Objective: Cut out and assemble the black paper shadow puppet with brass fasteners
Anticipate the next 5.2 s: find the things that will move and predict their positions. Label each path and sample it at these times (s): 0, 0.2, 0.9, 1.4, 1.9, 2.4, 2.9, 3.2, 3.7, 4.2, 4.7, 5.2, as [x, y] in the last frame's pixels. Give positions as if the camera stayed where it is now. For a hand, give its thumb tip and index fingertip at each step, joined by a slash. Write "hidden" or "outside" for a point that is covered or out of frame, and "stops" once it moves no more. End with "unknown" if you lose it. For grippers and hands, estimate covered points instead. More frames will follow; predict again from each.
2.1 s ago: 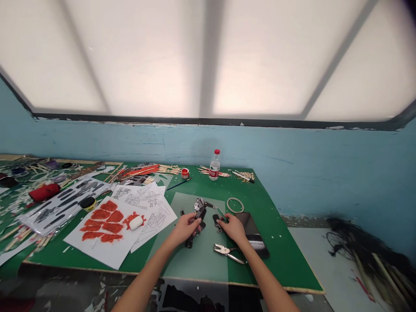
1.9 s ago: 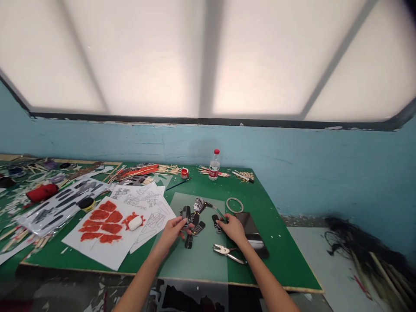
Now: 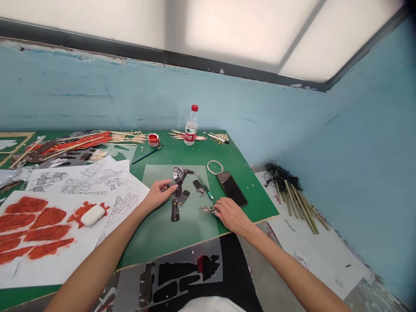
metal hole punch pliers: [211, 210] [209, 175] [189, 184] [188, 186] [188, 186] [186, 190] stops
left hand: [178, 185]/[176, 191] [176, 183]/[173, 189] [175, 187]/[171, 197] [175, 188]/[170, 196] [175, 188]/[170, 196] [176, 189]/[171, 198] stops
right hand: [214, 212]/[212, 209] [213, 179]/[205, 182] [190, 177]/[196, 190] [193, 181]/[197, 192] [193, 181]/[198, 190] [192, 185]/[199, 190] stops

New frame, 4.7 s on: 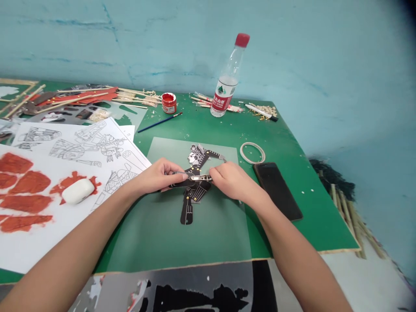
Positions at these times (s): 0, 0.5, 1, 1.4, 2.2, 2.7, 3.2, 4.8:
metal hole punch pliers: [203, 178] [204, 178] [203, 178] [204, 176] [205, 175] [210, 166] [216, 158] [210, 159]
black puppet arm piece with white back: [182, 180] [183, 179] [182, 180] [183, 176] [182, 174] [183, 164] [188, 144] [197, 139]
left hand: [191, 178]/[184, 186] [191, 178]/[185, 187] [190, 176]/[184, 187] [190, 173]/[184, 185] [190, 173]/[184, 185] [146, 136]/[183, 165] [253, 193]/[236, 153] [241, 171]/[236, 168]
right hand: [213, 172]/[221, 182] [212, 172]/[222, 181] [212, 172]/[221, 181] [212, 164]/[220, 180] [212, 164]/[220, 181] [217, 157]/[221, 177] [223, 152]/[214, 162] [206, 158]/[207, 173]

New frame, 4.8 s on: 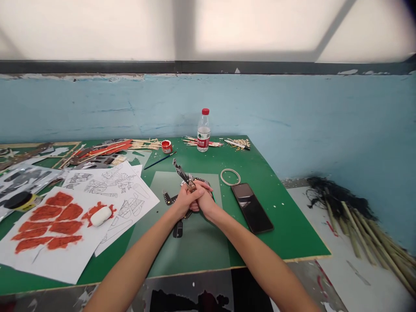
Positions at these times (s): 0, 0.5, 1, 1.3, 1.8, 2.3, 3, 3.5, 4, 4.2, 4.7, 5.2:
metal hole punch pliers: [190, 184] [190, 183] [189, 186] [189, 187] [199, 180] [197, 181] [197, 183] [196, 185] stops
black puppet arm piece with white back: [181, 172] [184, 170] [180, 172] [180, 174] [190, 164] [182, 169] [183, 173] [186, 176] stops
left hand: [205, 190]/[208, 189] [205, 187]/[205, 191] [204, 191]/[210, 190] [206, 191]/[204, 194] [193, 180]/[193, 175] [187, 175]/[187, 189] [185, 177]/[176, 189] [186, 180]/[173, 187] stops
right hand: [190, 184]/[191, 195] [190, 187]/[189, 193] [189, 185]/[189, 195] [189, 190]/[188, 196] [197, 180]/[196, 190] [200, 185]/[199, 188] [200, 186]/[200, 193] [200, 184]/[204, 196] stops

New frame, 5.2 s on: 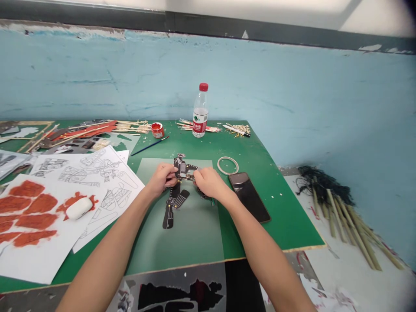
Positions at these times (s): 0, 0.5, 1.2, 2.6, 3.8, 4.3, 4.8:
metal hole punch pliers: [189, 176] [189, 177] [189, 176] [186, 172] [185, 175] [200, 161] [204, 161]
black puppet arm piece with white back: [180, 166] [180, 165] [180, 165] [180, 157] [169, 159] [163, 157] [186, 166]
left hand: [179, 169]/[166, 177] [179, 169]/[166, 177] [179, 168]/[166, 177] [206, 180]/[194, 174] [170, 152]/[185, 153] [165, 153]/[173, 150] [189, 162]/[187, 165]
right hand: [196, 173]/[199, 186] [195, 172]/[199, 186] [195, 172]/[198, 186] [184, 173]/[183, 178] [190, 170]/[187, 183] [206, 159]/[206, 167] [208, 165]/[210, 162]

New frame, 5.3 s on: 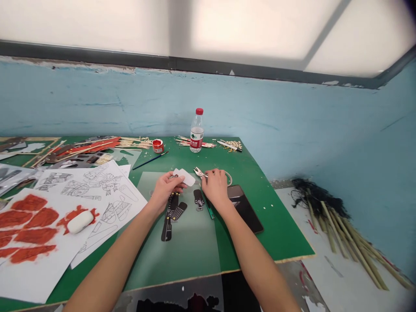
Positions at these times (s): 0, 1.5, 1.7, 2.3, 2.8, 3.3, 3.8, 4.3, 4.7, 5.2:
thin green craft tool: [207, 205] [200, 176] [205, 178] [203, 188] [203, 188] [203, 187] [202, 187] [202, 184] stops
black puppet arm piece with white back: [185, 177] [182, 179] [187, 186] [190, 189] stops
left hand: [187, 177]/[182, 176] [189, 179]/[190, 182] [194, 183]/[195, 190] [196, 186]/[196, 191] [196, 187]/[196, 192] [196, 187]/[197, 195] [196, 188]/[197, 197] [196, 184]/[197, 187] [197, 183]/[197, 186] [197, 187]/[197, 194]
right hand: [205, 176]/[207, 173] [202, 174]/[200, 182] [208, 180]/[207, 190] [205, 190]/[200, 186] [206, 190]/[201, 186] [206, 189]/[201, 185] [207, 188]/[201, 185] [205, 187]/[200, 182] [204, 186]/[199, 182] [208, 184]/[203, 181]

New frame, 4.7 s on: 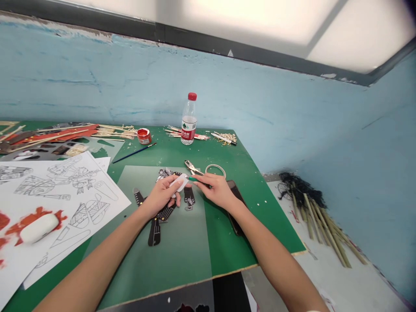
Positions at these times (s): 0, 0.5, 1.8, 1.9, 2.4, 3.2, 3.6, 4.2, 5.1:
thin green craft tool: [193, 179] [195, 178] [190, 191] [190, 193] [187, 182] [189, 180] [189, 181] [190, 181] hidden
black puppet arm piece with white back: [180, 183] [181, 186] [180, 192] [179, 193] [178, 183] [181, 187] [181, 187] [181, 186] [183, 194]
left hand: [188, 179]/[188, 182] [187, 183]/[187, 190] [189, 186]/[187, 196] [189, 186]/[187, 197] [179, 174]/[182, 181] [186, 178]/[188, 180] [186, 178]/[188, 180] [185, 179]/[188, 179] [187, 197]/[186, 203]
right hand: [196, 182]/[190, 177] [199, 180]/[194, 176] [190, 190]/[189, 186] [190, 190]/[189, 186] [191, 185]/[190, 186] [191, 182]/[195, 191] [191, 183]/[196, 191] [193, 181]/[196, 190] [197, 184]/[207, 195]

